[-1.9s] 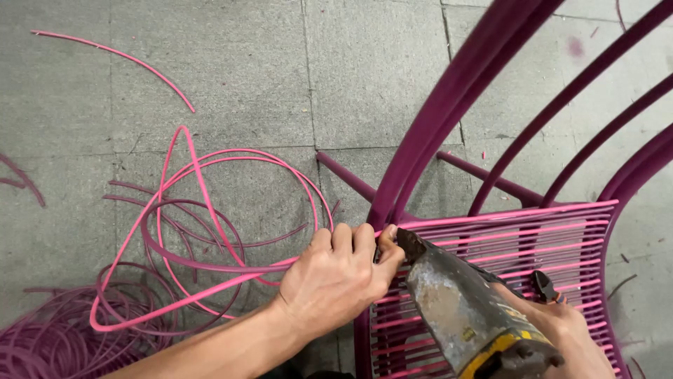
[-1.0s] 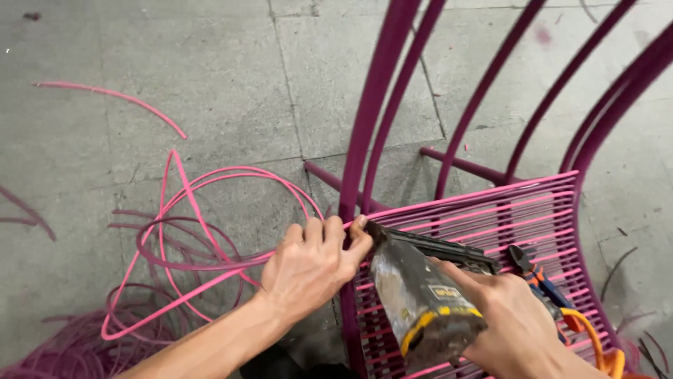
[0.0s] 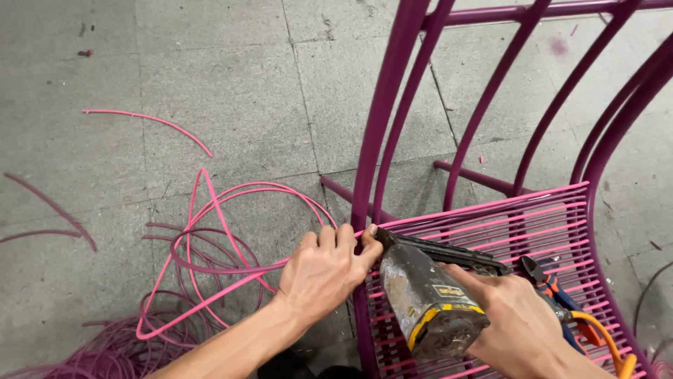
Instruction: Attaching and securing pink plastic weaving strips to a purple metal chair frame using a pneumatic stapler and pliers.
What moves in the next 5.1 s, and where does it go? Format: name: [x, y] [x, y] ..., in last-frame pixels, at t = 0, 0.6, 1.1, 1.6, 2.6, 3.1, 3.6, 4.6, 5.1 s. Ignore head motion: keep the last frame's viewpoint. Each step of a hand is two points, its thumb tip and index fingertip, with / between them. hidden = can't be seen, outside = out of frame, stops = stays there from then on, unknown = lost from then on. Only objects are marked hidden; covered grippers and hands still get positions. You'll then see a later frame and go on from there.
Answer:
gray pneumatic stapler: [433, 295] [452, 317] [565, 304] [476, 329] [440, 290] [436, 286] [437, 292] outside [456, 359]
long pink plastic strip: [316, 251] [320, 236] [310, 238] [303, 235] [307, 231] [307, 231] [309, 227] [310, 243] [315, 244]
long purple plastic strip: [237, 271] [234, 254] [231, 254] [228, 248] [223, 246] [228, 245] [226, 243] [239, 267] [265, 251]
orange coiled air hose: [610, 347] outside outside outside outside outside outside outside outside
left hand: [354, 248]/[365, 229] [343, 239]/[365, 217] [340, 242]/[366, 230] [341, 236]/[360, 226] [347, 232]/[362, 219] [345, 232]/[366, 220] [344, 230]/[359, 220] [357, 248]/[367, 228] [359, 230]/[348, 217]
right hand: [448, 331]/[439, 264] [494, 370]/[455, 308] [557, 286]/[546, 311] [450, 304]/[457, 311] [416, 290]/[415, 291] [415, 291]/[412, 287] [413, 296]/[408, 286] outside/[445, 342] outside/[478, 342]

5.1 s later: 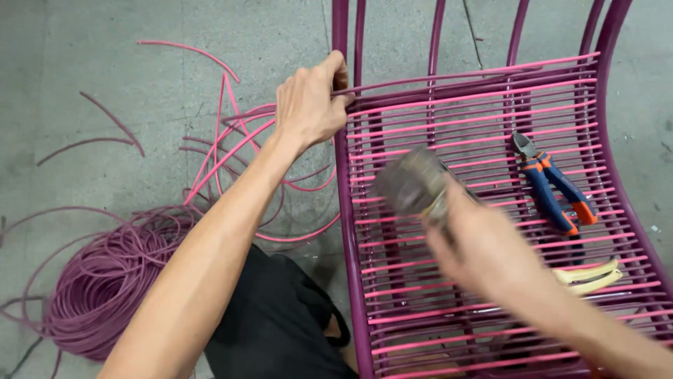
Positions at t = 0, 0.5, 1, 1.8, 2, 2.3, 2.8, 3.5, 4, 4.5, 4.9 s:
gray pneumatic stapler: [431, 200] [413, 98] [405, 96] [415, 94] [411, 94] [409, 96] [402, 101] [414, 102] [407, 105] [402, 101] [398, 104]
long pink plastic strip: [310, 107] [307, 100] [308, 96] [306, 95] [312, 93] [314, 93] [314, 96] stops
orange coiled air hose: [562, 333] [518, 338] [501, 337] [515, 354] [517, 363] [503, 356] [490, 355] [483, 335] [476, 319] stops
left hand: [348, 96]/[338, 81] [338, 86]/[332, 77] [338, 86]/[331, 82] [336, 85]/[330, 81] [347, 81]/[335, 75] [343, 83]/[334, 81] stops
right hand: [434, 232]/[452, 185] [391, 106]/[401, 126] [382, 105]/[393, 125] [387, 100]/[398, 117] [385, 101]/[394, 118] [385, 100]/[394, 119] [378, 104]/[386, 121] [389, 102]/[394, 117] [385, 109]/[392, 128] [380, 108]/[384, 121] [380, 108]/[384, 125]

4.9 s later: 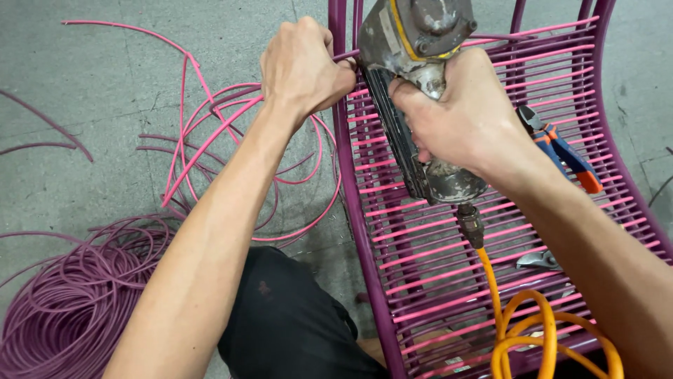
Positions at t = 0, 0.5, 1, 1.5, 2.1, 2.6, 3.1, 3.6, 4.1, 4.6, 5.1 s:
gray pneumatic stapler: [419, 82] [423, 81] [422, 84] [503, 83] [472, 239] [454, 242] stops
long pink plastic strip: [305, 80] [304, 80] [306, 81] [306, 75] [305, 74] [312, 80] [318, 74] [322, 73] [312, 79] [316, 76] [321, 80]
long purple plastic strip: [250, 89] [250, 88] [252, 88] [251, 93] [347, 53] [346, 54] [344, 58] [378, 40] [351, 51] [340, 52] [339, 47]
orange coiled air hose: [538, 337] [534, 333] [536, 337] [634, 372] hidden hidden hidden hidden hidden hidden hidden
left hand: [339, 65]/[330, 61] [342, 66]/[331, 61] [342, 66]/[331, 62] [352, 59]/[330, 66] [348, 63]/[329, 79] [348, 63]/[343, 57] [344, 73]/[344, 58] [347, 55]/[345, 48] [354, 72]/[324, 64] [354, 58]/[339, 67] [352, 51]/[337, 63]
right hand: [395, 87]/[400, 109] [394, 90]/[401, 109] [396, 89]/[399, 106] [470, 99]/[477, 123] [446, 279]/[449, 208] [416, 41]/[405, 28] [386, 67]/[376, 58] [468, 39]/[456, 43] [416, 59]/[409, 49] [372, 66]/[370, 58] [371, 66]/[365, 62]

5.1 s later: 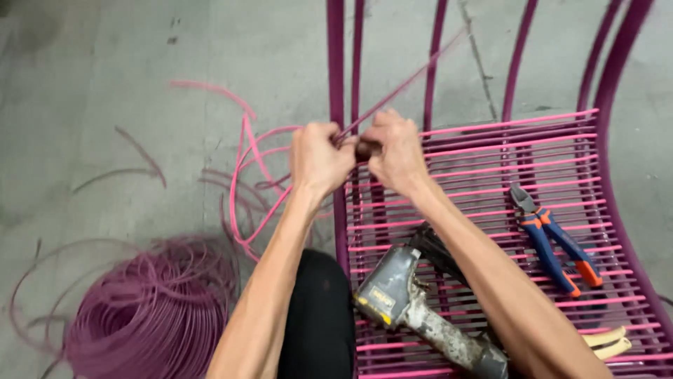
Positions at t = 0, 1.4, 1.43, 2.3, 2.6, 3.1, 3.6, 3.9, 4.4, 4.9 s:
blue and orange cutting pliers: [547, 234] [418, 216] [406, 213] [388, 189] [388, 180] [415, 211] [439, 227] [455, 230] stops
long pink plastic strip: [326, 158] [330, 158] [330, 158] [327, 159] [326, 165] [320, 167] [316, 173] [320, 170] [318, 169] [310, 171]
long purple plastic strip: [342, 134] [347, 134] [346, 133] [344, 138] [347, 142] [336, 147] [339, 157] [348, 141] [348, 153] [332, 160]
left hand: [352, 137]/[340, 145] [348, 147]/[349, 146] [349, 146]/[348, 146] [360, 146]/[356, 144] [359, 154]/[357, 149] [358, 154]/[353, 153] [361, 161]/[344, 164] [354, 157]/[341, 153] [334, 161]/[342, 157] [333, 160]/[342, 155]
right hand: [372, 146]/[367, 143] [421, 203]/[399, 203] [414, 199]/[391, 201] [373, 202]/[376, 194] [381, 208]/[396, 182] [430, 242]/[429, 213] [426, 211]/[430, 185] [384, 159]/[373, 153] [389, 167]/[359, 158] [367, 159]/[359, 150]

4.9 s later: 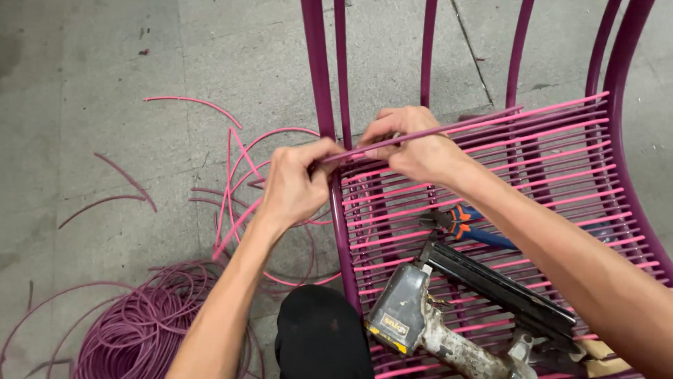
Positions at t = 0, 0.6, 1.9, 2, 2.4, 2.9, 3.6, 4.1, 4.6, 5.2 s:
blue and orange cutting pliers: [471, 225] [471, 225] [471, 225] [471, 225] [471, 225] [471, 225] [471, 225] [471, 225] [471, 225] [543, 241]
long pink plastic strip: [310, 174] [306, 169] [314, 179] [317, 175] [309, 174] [308, 167] [303, 171] [308, 170] [299, 157] [295, 163]
long purple plastic strip: [331, 159] [352, 201] [220, 136] [251, 116] [248, 96] stops
left hand: [334, 160]/[343, 153] [336, 166]/[334, 168] [278, 115]/[277, 118] [319, 134]/[314, 134] [323, 180]/[349, 154] [333, 169]/[340, 161] [328, 171]/[346, 153] [333, 171]/[346, 158] [326, 165]/[339, 156] [325, 159]/[340, 152]
right hand: [370, 154]/[360, 146] [371, 153]/[357, 148] [367, 152]/[364, 148] [366, 150]/[364, 146] [370, 150]/[361, 146] [374, 150]/[358, 144] [445, 248]/[454, 214] [421, 154]/[395, 134] [413, 153]/[397, 149] [530, 261]/[524, 219]

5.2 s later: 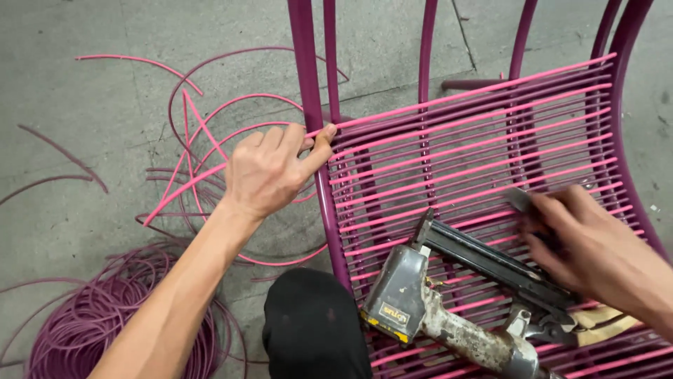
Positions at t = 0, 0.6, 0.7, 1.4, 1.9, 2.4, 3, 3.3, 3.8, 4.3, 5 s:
gray pneumatic stapler: [452, 300] [447, 292] [448, 294] [392, 184] [373, 199] [362, 194] [390, 172] [378, 169] [360, 185] [368, 195] [370, 189]
blue and orange cutting pliers: [547, 223] [589, 279] [589, 279] [589, 279] [589, 279] [589, 279] hidden hidden hidden hidden hidden
long pink plastic strip: [279, 145] [277, 145] [276, 145] [273, 150] [267, 152] [268, 154] [267, 154] [264, 147] [258, 138] [253, 133] [251, 130]
orange coiled air hose: hidden hidden hidden [371, 360] [341, 373] [341, 371] outside outside outside outside outside
left hand: [313, 140]/[331, 130] [315, 139]/[322, 134] [317, 140]/[320, 138] [307, 145]/[315, 138] [302, 151]/[310, 136] [298, 147]/[306, 137] [298, 154]/[312, 134] [300, 146]/[311, 136] [296, 138]/[308, 130] [297, 130]/[310, 126] [294, 128]/[304, 121]
right hand: [531, 244]/[526, 200] [430, 355]/[420, 268] [455, 350]/[429, 265] [366, 177]/[367, 191] [351, 184]/[351, 196] [344, 185]/[342, 195] [365, 185]/[366, 171] [355, 178]/[361, 186] [343, 170]/[348, 178] [345, 163]/[352, 171] [344, 156]/[351, 169]

